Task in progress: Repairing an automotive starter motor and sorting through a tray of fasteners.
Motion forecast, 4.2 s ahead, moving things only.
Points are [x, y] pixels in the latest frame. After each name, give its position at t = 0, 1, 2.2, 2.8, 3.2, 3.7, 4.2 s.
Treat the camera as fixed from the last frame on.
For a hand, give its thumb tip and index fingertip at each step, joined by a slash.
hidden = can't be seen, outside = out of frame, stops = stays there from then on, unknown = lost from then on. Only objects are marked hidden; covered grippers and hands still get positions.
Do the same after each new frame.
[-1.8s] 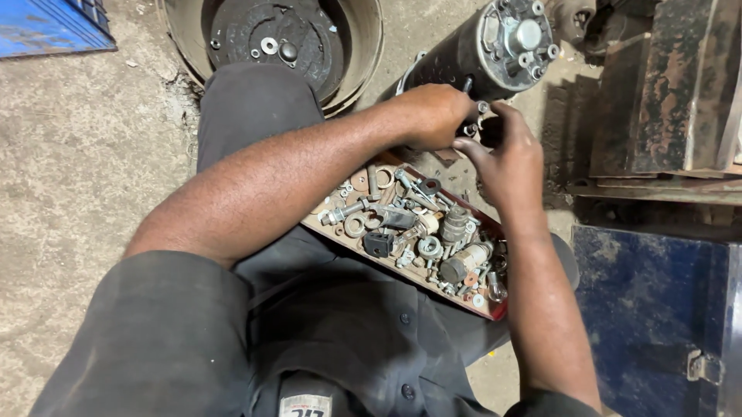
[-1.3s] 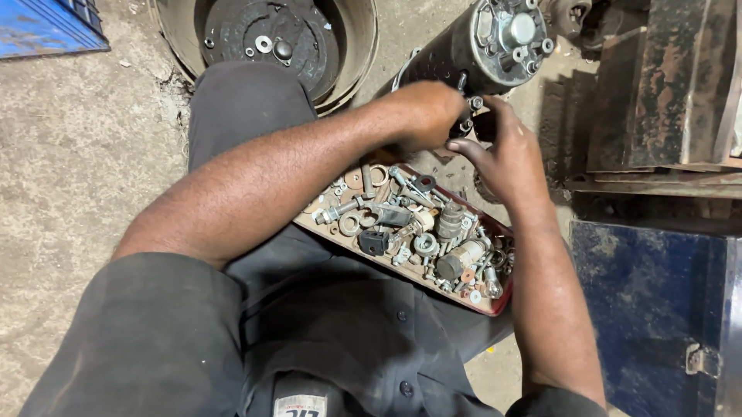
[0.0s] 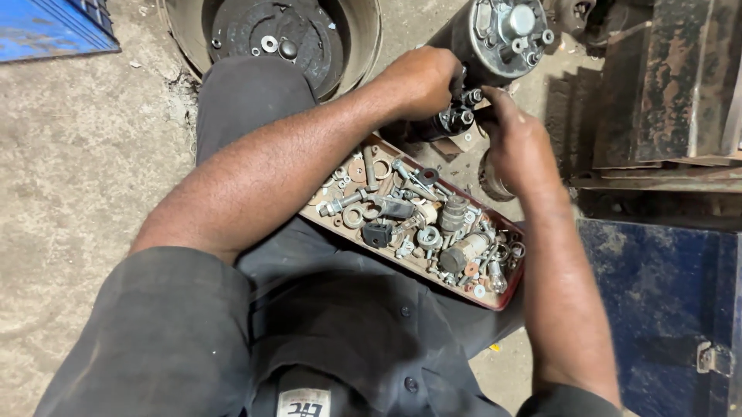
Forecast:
red metal tray of fasteners: [408, 222] [408, 222] [408, 222] [408, 222] [408, 222] [438, 208] [436, 206]
left hand: [435, 96]/[448, 94] [442, 93]/[447, 84] [446, 89]/[451, 80] [453, 82]/[454, 75] [460, 81]/[460, 70] [341, 170]/[342, 164] [344, 170]/[346, 151]
right hand: [472, 129]/[488, 88] [465, 130]/[487, 94] [476, 128]/[484, 118] [483, 126]/[490, 122] [468, 135]/[483, 124] [484, 127]/[487, 116] [471, 110]/[493, 103]

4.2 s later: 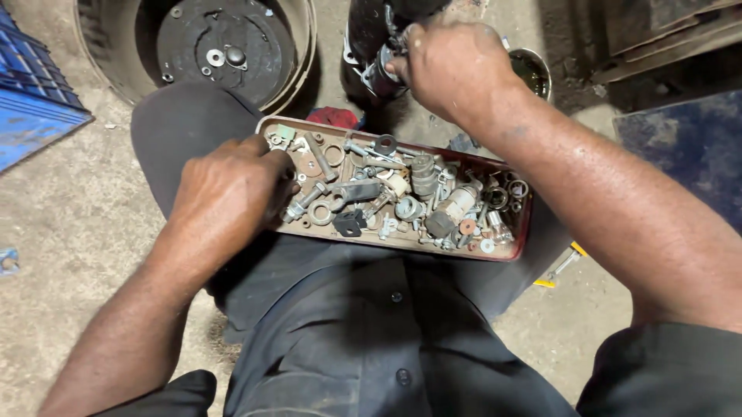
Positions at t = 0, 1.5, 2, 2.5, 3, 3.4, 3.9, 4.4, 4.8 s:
thick silver sleeve nut: hidden hidden [505, 40] [513, 35] [505, 43] [495, 49] [484, 64] [492, 68] [526, 70]
left hand: [278, 191]/[274, 170] [413, 68]/[390, 52] [385, 65]/[374, 57] [388, 52]/[368, 52] [377, 58]/[362, 59] [394, 56]/[370, 55] [382, 61]/[370, 62] [396, 61]/[379, 61] [402, 67]/[382, 64]
right hand: [400, 65]/[422, 46] [496, 48]/[498, 41] [516, 36]/[511, 42] [525, 30]/[518, 38] [514, 42]/[515, 41] [500, 57]/[507, 46] [466, 80]/[484, 51] [484, 88]/[487, 56] [534, 78]/[516, 58]

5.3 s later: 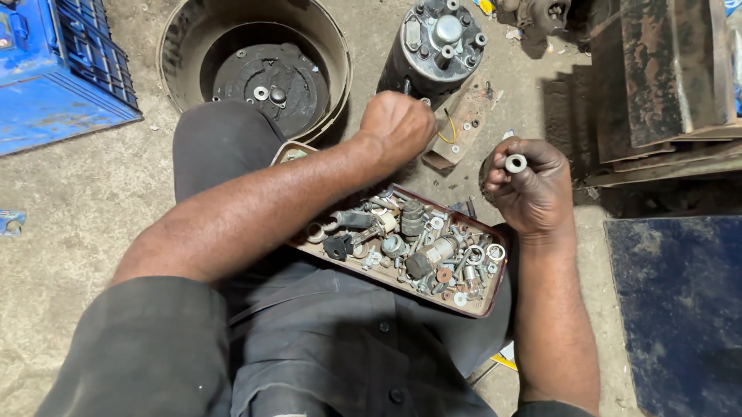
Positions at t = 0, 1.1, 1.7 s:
thick silver sleeve nut: [516, 163] [481, 148] [471, 154]
left hand: [427, 126]/[404, 126] [440, 145]/[422, 117] [440, 123]/[418, 104]
right hand: [524, 171]/[516, 149] [469, 157]/[479, 137] [463, 163]/[475, 145]

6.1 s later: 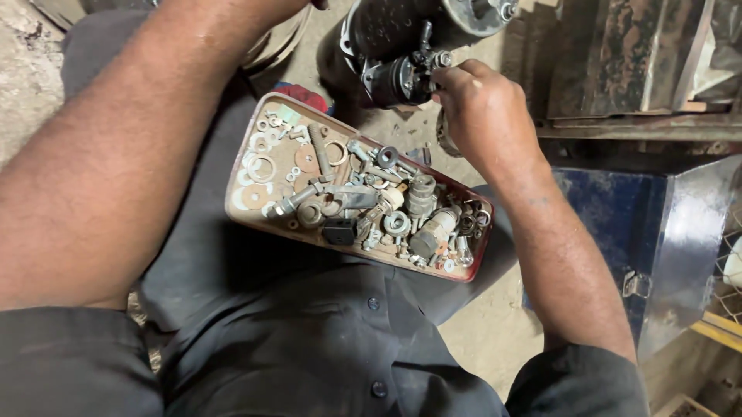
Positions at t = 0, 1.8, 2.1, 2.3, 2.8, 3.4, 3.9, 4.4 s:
right hand: [434, 94]/[440, 74] [423, 85]/[446, 89] [440, 96]/[440, 79] [421, 95]/[436, 79] [435, 102]/[416, 82] [431, 111]/[427, 95] [466, 114]/[470, 102] unknown

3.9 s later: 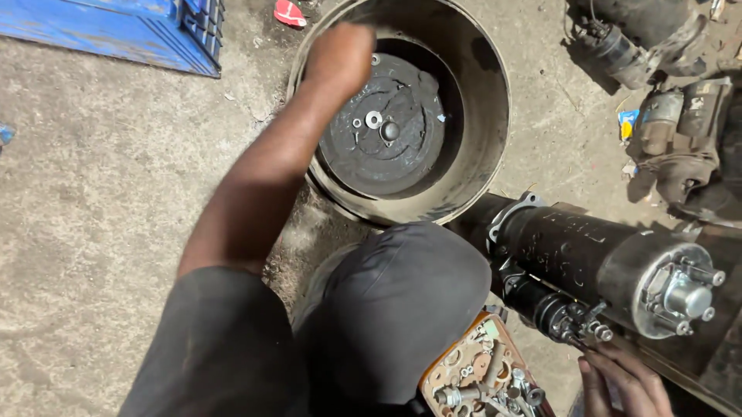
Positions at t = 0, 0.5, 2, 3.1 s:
thick silver sleeve nut: hidden hidden outside [610, 266]
left hand: [369, 56]/[369, 53] [360, 104]/[362, 98] [413, 53]/[412, 57] [646, 262]/[623, 263]

